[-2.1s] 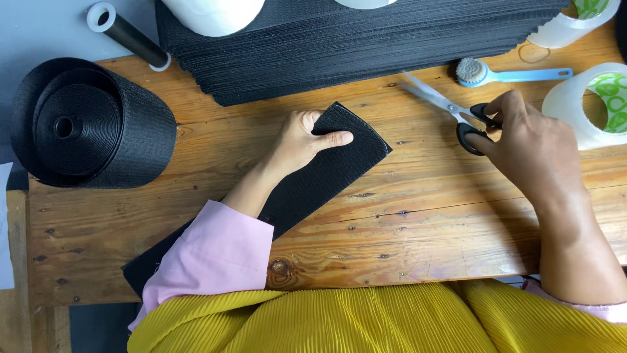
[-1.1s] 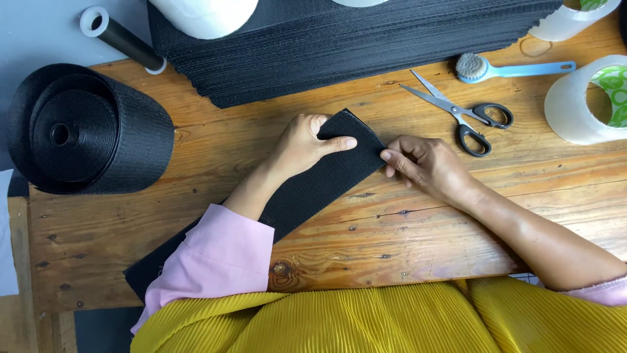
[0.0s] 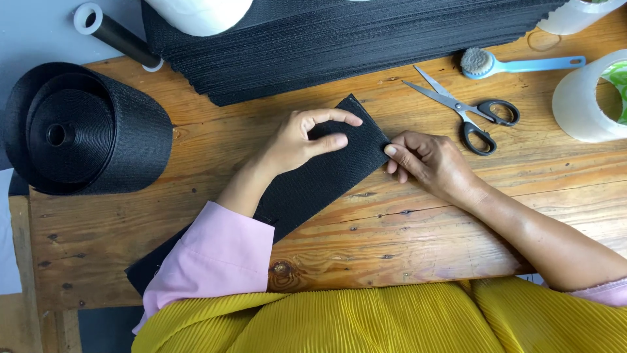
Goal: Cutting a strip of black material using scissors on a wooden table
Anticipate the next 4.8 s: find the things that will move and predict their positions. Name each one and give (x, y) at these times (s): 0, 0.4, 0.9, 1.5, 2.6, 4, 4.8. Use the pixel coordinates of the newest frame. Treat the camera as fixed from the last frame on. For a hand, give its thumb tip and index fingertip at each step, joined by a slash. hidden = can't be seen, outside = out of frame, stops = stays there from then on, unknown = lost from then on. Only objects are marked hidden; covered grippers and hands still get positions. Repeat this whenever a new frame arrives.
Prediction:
right hand: (387, 149)/(389, 166) (387, 149)/(388, 167) (387, 150)/(387, 166) (389, 156)/(390, 162) (411, 134)/(406, 144) (478, 138)/(497, 128) (489, 141)/(498, 113)

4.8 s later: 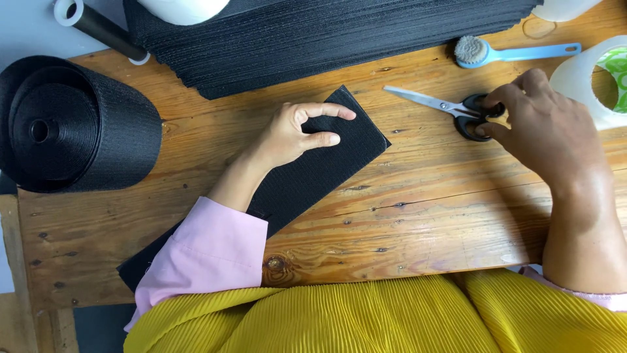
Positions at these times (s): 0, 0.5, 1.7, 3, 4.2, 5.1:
black-handled scissors: (448, 107) (438, 95) (397, 129) (365, 143) stops
strip of black material: (269, 196) (264, 196) (236, 200) stops
left hand: (339, 140)/(351, 116) (337, 142)/(352, 118) (292, 130)/(302, 104) stops
right hand: (484, 132)/(492, 103) (462, 127)/(455, 110) (400, 158)/(396, 146) (374, 175)/(391, 161) (374, 177)/(394, 162) (379, 177)/(394, 164)

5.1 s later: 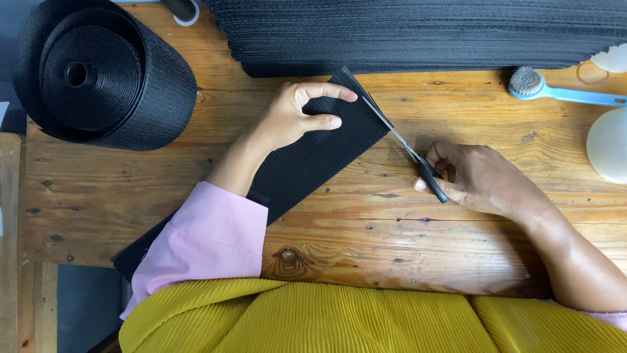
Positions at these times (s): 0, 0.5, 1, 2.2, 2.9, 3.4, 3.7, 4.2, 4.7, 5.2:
right hand: (416, 188)/(431, 177) (416, 188)/(431, 177) (415, 189)/(429, 178) (412, 183)/(434, 172) (412, 184)/(437, 172) (413, 184)/(438, 173) (413, 184)/(437, 173) (408, 182)/(432, 165) stops

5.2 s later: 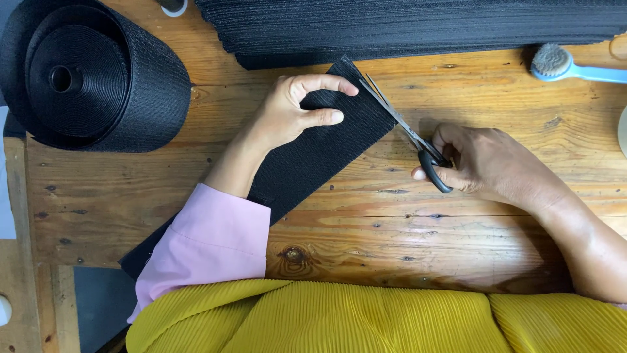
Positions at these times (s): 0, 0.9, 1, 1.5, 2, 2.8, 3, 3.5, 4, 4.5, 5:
black-handled scissors: (413, 135) (411, 136) (409, 134) (407, 131) (407, 131) (405, 128) (404, 127) (402, 123) (402, 124) (399, 122) (413, 116)
right hand: (417, 176)/(443, 163) (414, 175)/(440, 164) (414, 173)/(439, 161) (410, 173)/(437, 159) (412, 170)/(440, 159) (409, 168)/(436, 155) (410, 167)/(439, 154) (409, 164)/(436, 150) (410, 165)/(438, 152) (402, 164)/(434, 152) (413, 155)/(436, 149)

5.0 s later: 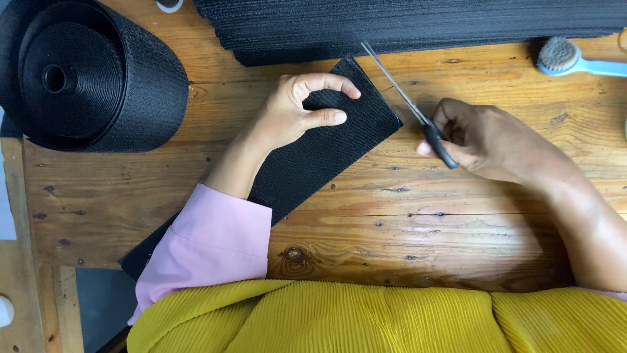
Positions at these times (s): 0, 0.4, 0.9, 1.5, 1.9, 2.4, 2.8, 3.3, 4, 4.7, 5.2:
black-handled scissors: (417, 113) (411, 122) (401, 111) (397, 108) (396, 109) (397, 109) (425, 114) (401, 114) (396, 110) stops
right hand: (417, 153)/(441, 146) (418, 158)/(438, 151) (405, 151)/(432, 138) (405, 150)/(432, 135) (403, 150)/(432, 134) (402, 149)/(434, 135) (438, 143)/(453, 152) (409, 153)/(430, 141) (404, 153)/(436, 134) (403, 151)/(437, 137) (402, 151)/(433, 139)

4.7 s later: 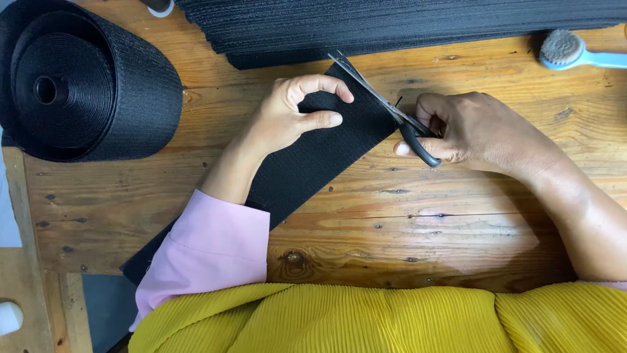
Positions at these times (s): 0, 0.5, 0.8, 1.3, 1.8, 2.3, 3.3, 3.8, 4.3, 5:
black-handled scissors: (393, 110) (392, 110) (391, 109) (390, 109) (387, 106) (387, 105) (387, 104) (387, 105) (385, 102) (383, 101)
right hand: (400, 152)/(435, 137) (399, 152)/(431, 139) (396, 151)/(428, 137) (396, 149)/(428, 138) (392, 146)/(423, 135) (393, 145)/(423, 136) (391, 142)/(424, 134) (392, 144)/(422, 137) (392, 140)/(419, 133) (389, 139)/(418, 130)

